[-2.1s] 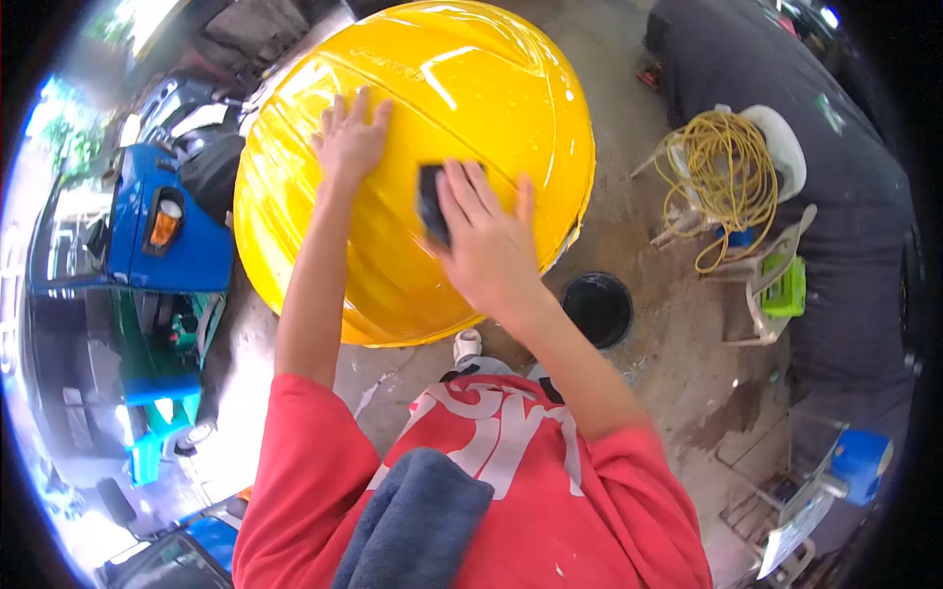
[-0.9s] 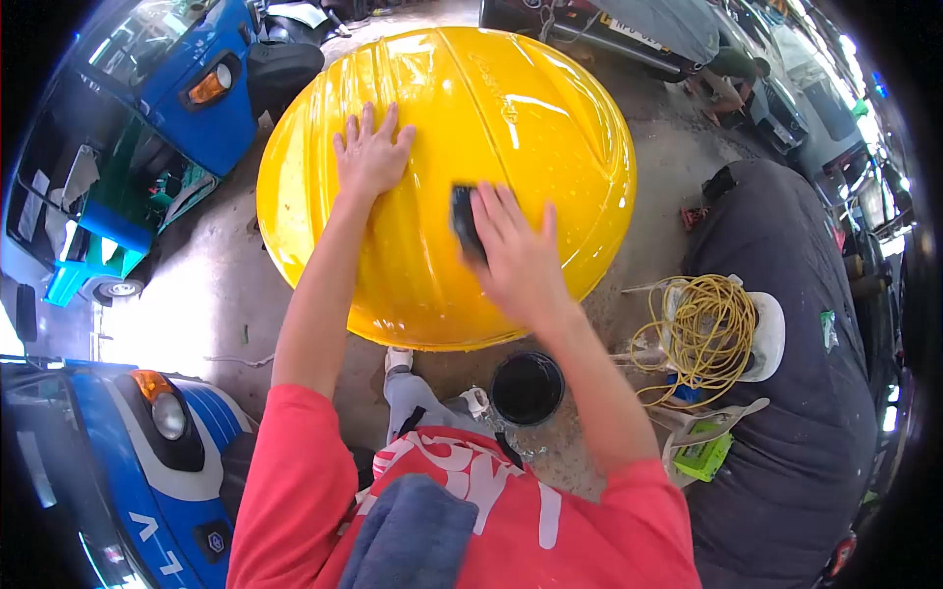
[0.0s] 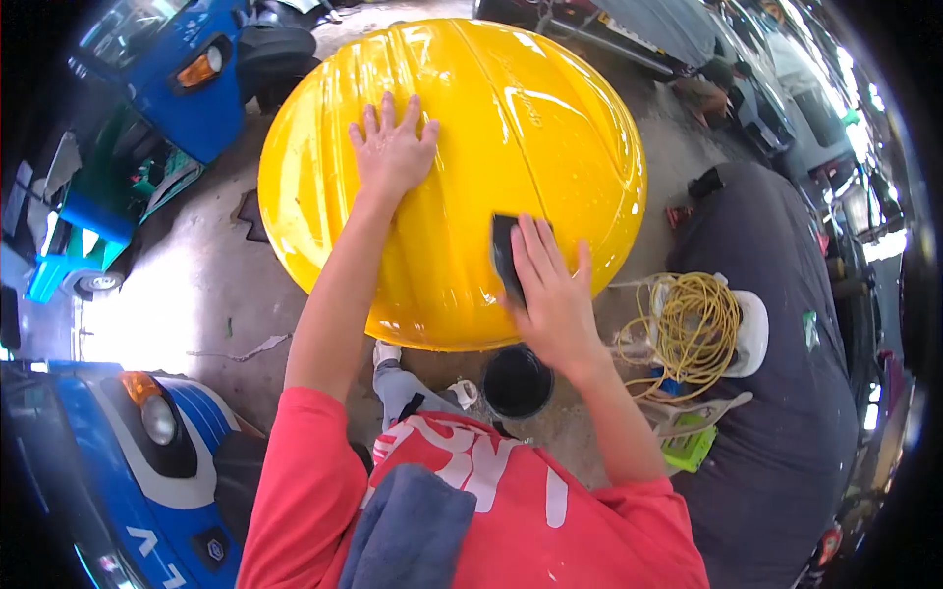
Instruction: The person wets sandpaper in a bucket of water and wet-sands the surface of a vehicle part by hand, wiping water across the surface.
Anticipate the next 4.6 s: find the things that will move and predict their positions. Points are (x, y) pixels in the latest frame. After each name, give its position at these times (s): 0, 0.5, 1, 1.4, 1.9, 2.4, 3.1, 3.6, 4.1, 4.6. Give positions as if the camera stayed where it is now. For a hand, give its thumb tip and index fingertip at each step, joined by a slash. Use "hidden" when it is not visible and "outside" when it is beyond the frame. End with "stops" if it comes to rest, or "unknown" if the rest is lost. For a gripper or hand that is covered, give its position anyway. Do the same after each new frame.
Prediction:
black sandpaper piece: (510, 255) (496, 263) (500, 312) (594, 347) (491, 301) (516, 302) (473, 310) (495, 304) (547, 304) (474, 313)
right hand: (497, 285)/(519, 226) (492, 305)/(507, 252) (470, 353)/(503, 298) (557, 370)/(595, 340) (465, 326)/(522, 305) (471, 329)/(529, 309) (443, 330)/(499, 308) (446, 329)/(506, 308) (508, 327)/(556, 307) (443, 343)/(494, 318)

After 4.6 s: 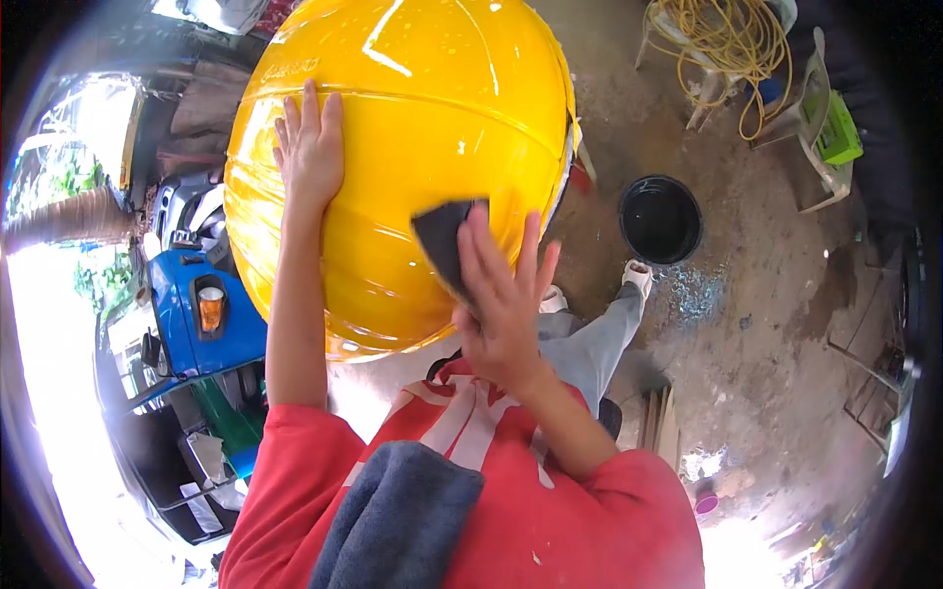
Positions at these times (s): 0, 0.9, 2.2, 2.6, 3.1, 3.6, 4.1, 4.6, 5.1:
black sandpaper piece: (449, 243) (441, 272) (482, 164) (454, 215) (496, 154) (432, 219) (454, 203) (480, 205) (465, 217)
right hand: (465, 295)/(464, 225) (454, 321)/(458, 255) (471, 235)/(498, 155) (452, 279)/(472, 199) (472, 224)/(512, 148) (441, 284)/(446, 210) (480, 262)/(470, 193) (490, 263)/(479, 195) (487, 257)/(462, 197)

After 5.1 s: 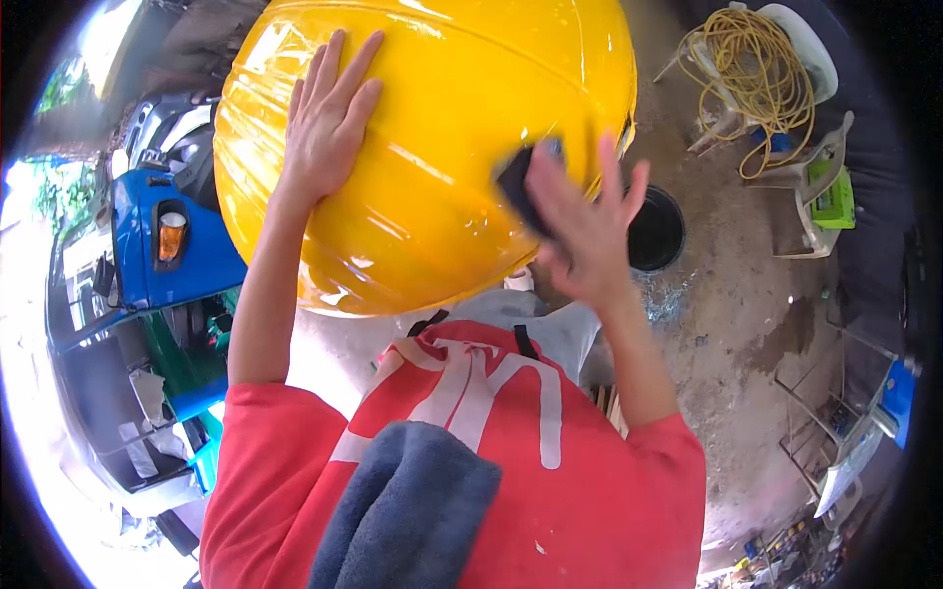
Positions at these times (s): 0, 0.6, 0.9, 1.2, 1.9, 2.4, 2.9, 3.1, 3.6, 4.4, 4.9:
black sandpaper piece: (523, 186) (524, 120) (656, 228) (612, 215) (515, 144) (577, 125) (583, 187) (566, 137) (500, 189) (614, 186) (504, 192)
left hand: (370, 89)/(375, 36) (368, 88)/(372, 40) (365, 80)/(364, 38) (505, 134)/(531, 74) (396, 62)/(394, 17) (407, 76)/(417, 32) (405, 68)/(396, 17) (402, 66)/(393, 18) (401, 70)/(397, 20) (395, 61)/(392, 17) (398, 62)/(395, 19)
right hand: (532, 230)/(528, 164) (509, 198)/(532, 121) (645, 249)/(668, 220) (570, 228)/(622, 178) (492, 207)/(543, 129) (539, 196)/(592, 127) (560, 237)/(603, 179) (526, 198)/(571, 124) (484, 242)/(529, 167) (580, 224)/(621, 162) (501, 252)/(528, 180)

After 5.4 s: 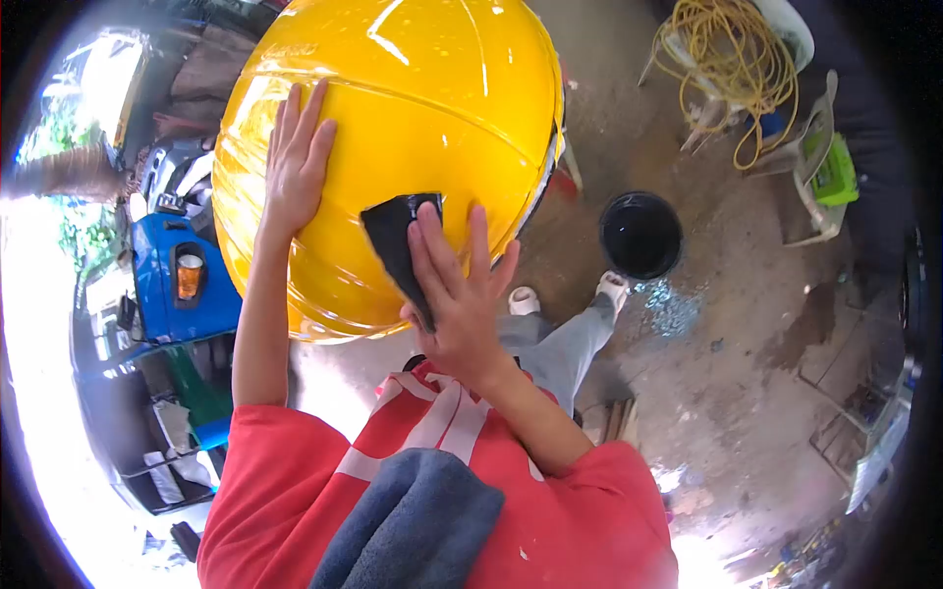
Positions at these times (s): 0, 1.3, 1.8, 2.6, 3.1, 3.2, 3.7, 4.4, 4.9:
black sandpaper piece: (401, 244) (276, 141) (273, 106) (292, 150) (237, 106) (235, 101) (250, 91) (249, 85) (239, 92)
left hand: (326, 125)/(321, 83) (270, 203)/(253, 195) unknown
right hand: (411, 294)/(411, 231) (290, 179)/(271, 150) (286, 150)/(270, 114) (308, 186)/(278, 156) (234, 128)/(237, 112) (227, 122)/(233, 106) (251, 123)/(250, 100) (244, 109)/(247, 87) (235, 111)/(241, 98)

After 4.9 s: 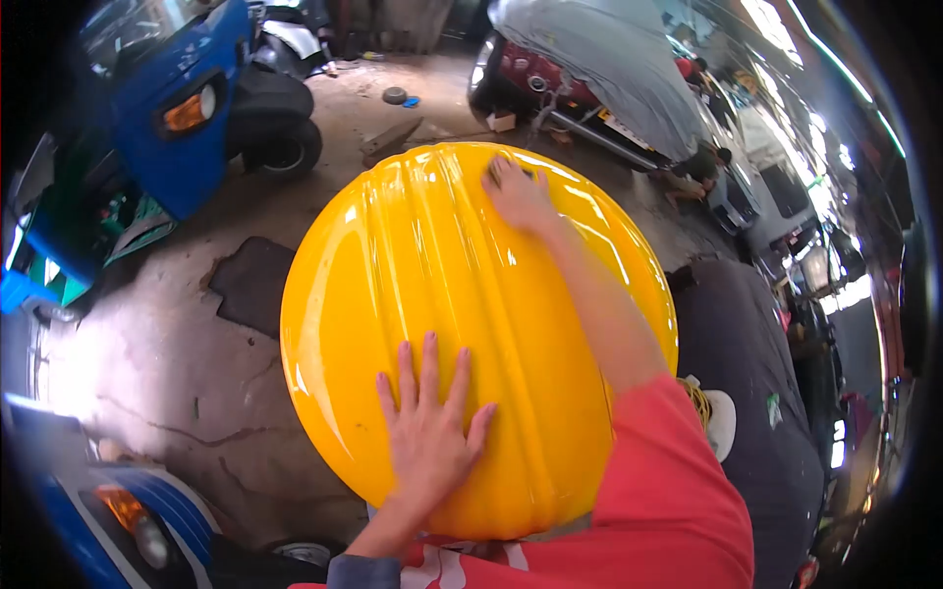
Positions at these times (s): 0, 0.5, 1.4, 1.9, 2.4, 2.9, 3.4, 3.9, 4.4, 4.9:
black sandpaper piece: (505, 175) (516, 264) (512, 180) (486, 151) (517, 213) (516, 257) (517, 278) (499, 171) (562, 310) (575, 430)
right hand: (485, 182)/(491, 171) (496, 303)/(497, 254) (492, 191)/(499, 174) (467, 153)/(480, 144) (500, 229)/(508, 197) (503, 284)/(501, 240) (501, 314)/(506, 263) (472, 183)/(479, 172) (539, 338)/(550, 294) (541, 465)/(563, 415)

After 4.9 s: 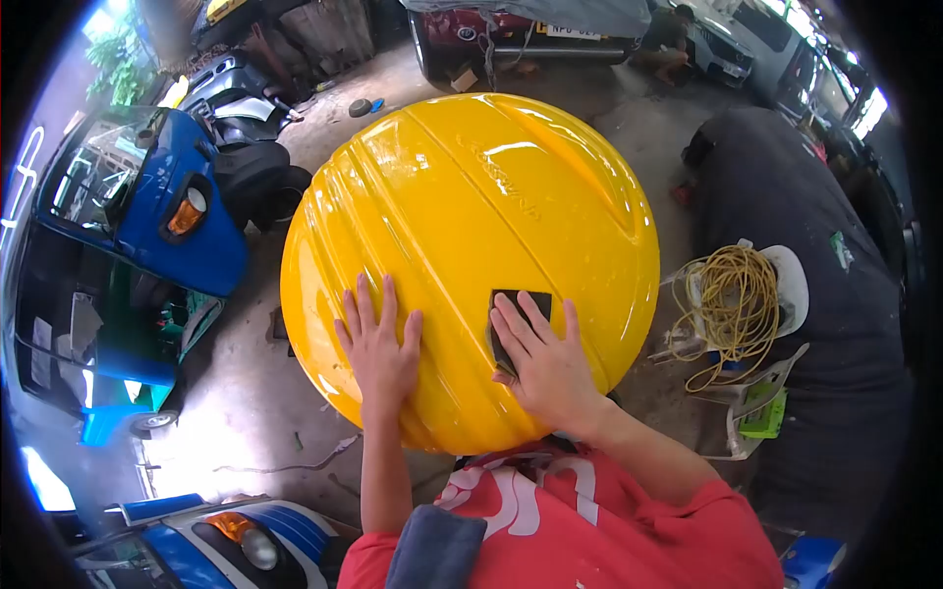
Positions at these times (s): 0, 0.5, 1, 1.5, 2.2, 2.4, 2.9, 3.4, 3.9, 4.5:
black sandpaper piece: (516, 321) (398, 129) (393, 125) (397, 122) (390, 130) (423, 175) (408, 181) (378, 148) (423, 180) (457, 217)
right hand: (492, 365)/(494, 308) (376, 146)/(387, 131) (372, 143)/(392, 127) (375, 140)/(391, 124) (371, 149)/(382, 134) (409, 204)/(411, 171) (403, 216)/(397, 187) (362, 172)/(366, 150) (411, 207)/(410, 174) (443, 250)/(442, 209)

